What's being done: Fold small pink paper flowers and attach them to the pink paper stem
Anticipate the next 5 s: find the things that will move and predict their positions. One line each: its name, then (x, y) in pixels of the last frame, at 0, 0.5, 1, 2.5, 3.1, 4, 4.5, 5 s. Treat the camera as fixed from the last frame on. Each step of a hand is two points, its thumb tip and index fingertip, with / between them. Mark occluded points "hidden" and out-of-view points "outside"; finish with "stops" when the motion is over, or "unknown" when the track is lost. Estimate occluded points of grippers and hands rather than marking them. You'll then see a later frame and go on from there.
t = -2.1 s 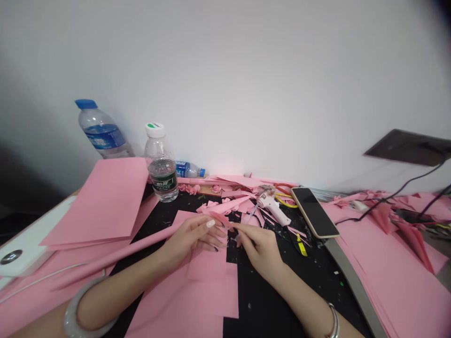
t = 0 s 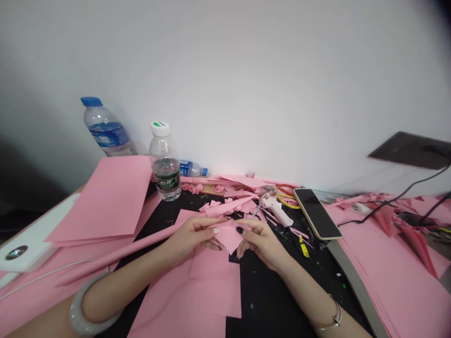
small pink paper square: (228, 236) (228, 240) (228, 245) (228, 236) (231, 238) (227, 235) stops
left hand: (223, 231)/(229, 227) (224, 237)/(227, 230) (223, 236)/(221, 243) (224, 234)/(221, 246) (222, 233)/(226, 230) (227, 232)/(224, 228) (224, 225)/(225, 235) (225, 233)/(224, 233)
right hand: (238, 231)/(229, 226) (231, 237)/(230, 229) (233, 234)/(245, 244) (231, 236)/(232, 235) (242, 233)/(233, 233) (230, 248)/(229, 227) (234, 235)/(228, 234) (235, 233)/(228, 230)

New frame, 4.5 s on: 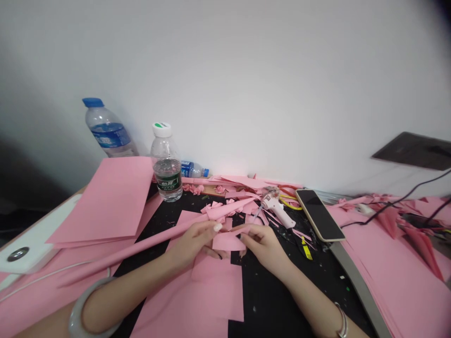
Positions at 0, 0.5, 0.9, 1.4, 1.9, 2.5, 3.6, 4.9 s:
small pink paper square: (229, 240) (229, 240) (230, 240) (229, 237) (229, 236) (229, 236) (228, 237) (230, 250)
left hand: (226, 226)/(227, 236) (228, 234)/(226, 235) (220, 229)/(224, 234) (225, 238)/(225, 227) (226, 236)/(228, 226) (225, 236)/(229, 226) (228, 241)/(227, 244) (226, 254)/(227, 263)
right hand: (236, 237)/(230, 236) (237, 235)/(230, 232) (242, 235)/(234, 235) (234, 238)/(227, 228) (235, 237)/(227, 228) (235, 237)/(227, 229) (233, 237)/(233, 233) (229, 241)/(245, 248)

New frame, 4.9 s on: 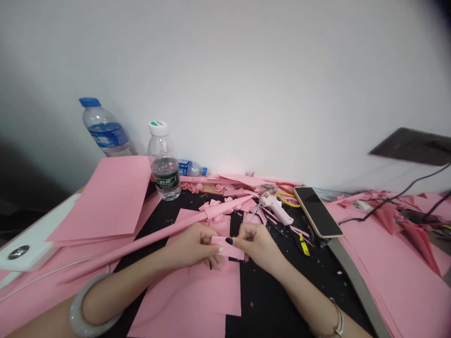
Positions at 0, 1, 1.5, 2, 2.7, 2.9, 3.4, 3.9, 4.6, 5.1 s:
small pink paper square: (228, 247) (221, 244) (226, 240) (226, 241) (229, 232) (227, 232) stops
left hand: (224, 251)/(224, 259) (218, 233)/(212, 246) (222, 233)/(205, 247) (226, 256)/(232, 232) (230, 243)/(233, 224) (225, 239)/(232, 230) (226, 237)/(230, 244) (220, 234)/(224, 227) (224, 233)/(226, 227) (223, 233)/(230, 228)
right hand: (226, 238)/(242, 245) (228, 239)/(233, 249) (236, 223)/(246, 240) (231, 230)/(239, 243) (231, 238)/(233, 238) (231, 234)/(230, 237) (232, 232)/(236, 237) (238, 229)/(232, 228) (231, 232)/(229, 225) (231, 236)/(224, 224)

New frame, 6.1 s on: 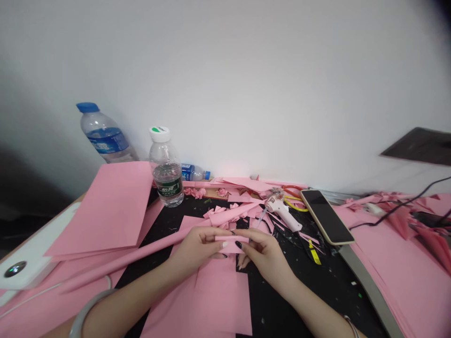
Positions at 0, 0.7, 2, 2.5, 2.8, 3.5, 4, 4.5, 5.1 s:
small pink paper square: (231, 244) (231, 244) (234, 260) (230, 245) (232, 249) (232, 249) (234, 249) (234, 245) (234, 237)
right hand: (237, 244)/(230, 233) (237, 245)/(231, 235) (239, 247)/(247, 258) (242, 239)/(246, 244) (238, 243)/(241, 251) (242, 238)/(245, 247) (243, 238)/(239, 235) (237, 248)/(239, 229) (243, 235)/(245, 228)

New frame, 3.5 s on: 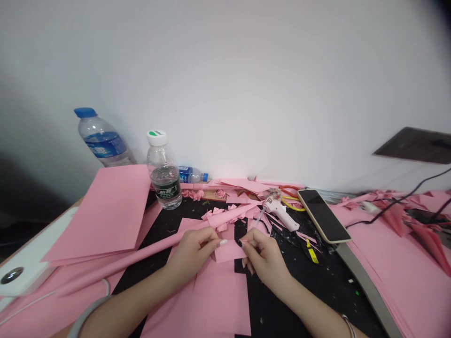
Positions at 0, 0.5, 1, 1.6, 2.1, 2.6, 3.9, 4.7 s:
small pink paper square: (230, 250) (232, 249) (233, 246) (232, 237) (229, 241) (228, 238) (229, 242) (229, 245)
left hand: (222, 240)/(215, 252) (229, 263)/(237, 239) (228, 258)/(235, 235) (231, 240)/(231, 253) (231, 238)/(237, 238) (228, 234)/(230, 235) (226, 238)/(231, 238) (228, 242)/(232, 240)
right hand: (240, 239)/(243, 247) (241, 239)/(237, 235) (235, 249)/(237, 229) (241, 235)/(243, 228) (239, 236)/(238, 240) (238, 238)/(235, 240) (235, 242)/(231, 237) (235, 243)/(236, 247)

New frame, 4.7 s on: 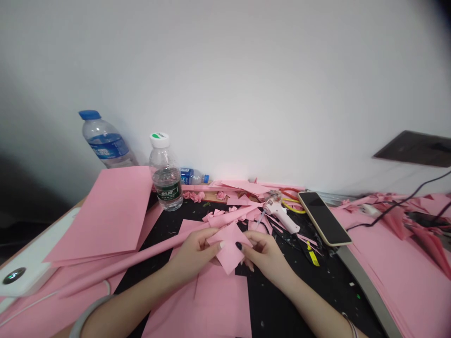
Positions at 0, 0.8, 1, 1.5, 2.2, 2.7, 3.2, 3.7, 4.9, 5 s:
small pink paper square: (230, 247) (234, 255) (233, 251) (235, 228) (234, 232) (228, 238) (230, 234) (230, 246) (235, 230) (233, 232)
left hand: (229, 244)/(233, 241) (223, 237)/(220, 251) (221, 231)/(216, 245) (226, 235)/(223, 237) (232, 254)/(223, 238) (218, 241)/(225, 230) (227, 241)/(228, 242) (224, 241)/(230, 235) (218, 229)/(219, 225) (219, 230)/(221, 225)
right hand: (236, 245)/(237, 249) (252, 233)/(250, 249) (256, 228)/(257, 247) (247, 233)/(246, 231) (242, 239)/(241, 237) (241, 250)/(245, 258) (242, 237)/(234, 237) (244, 242)/(235, 234) (248, 242)/(243, 224) (248, 243)/(244, 229)

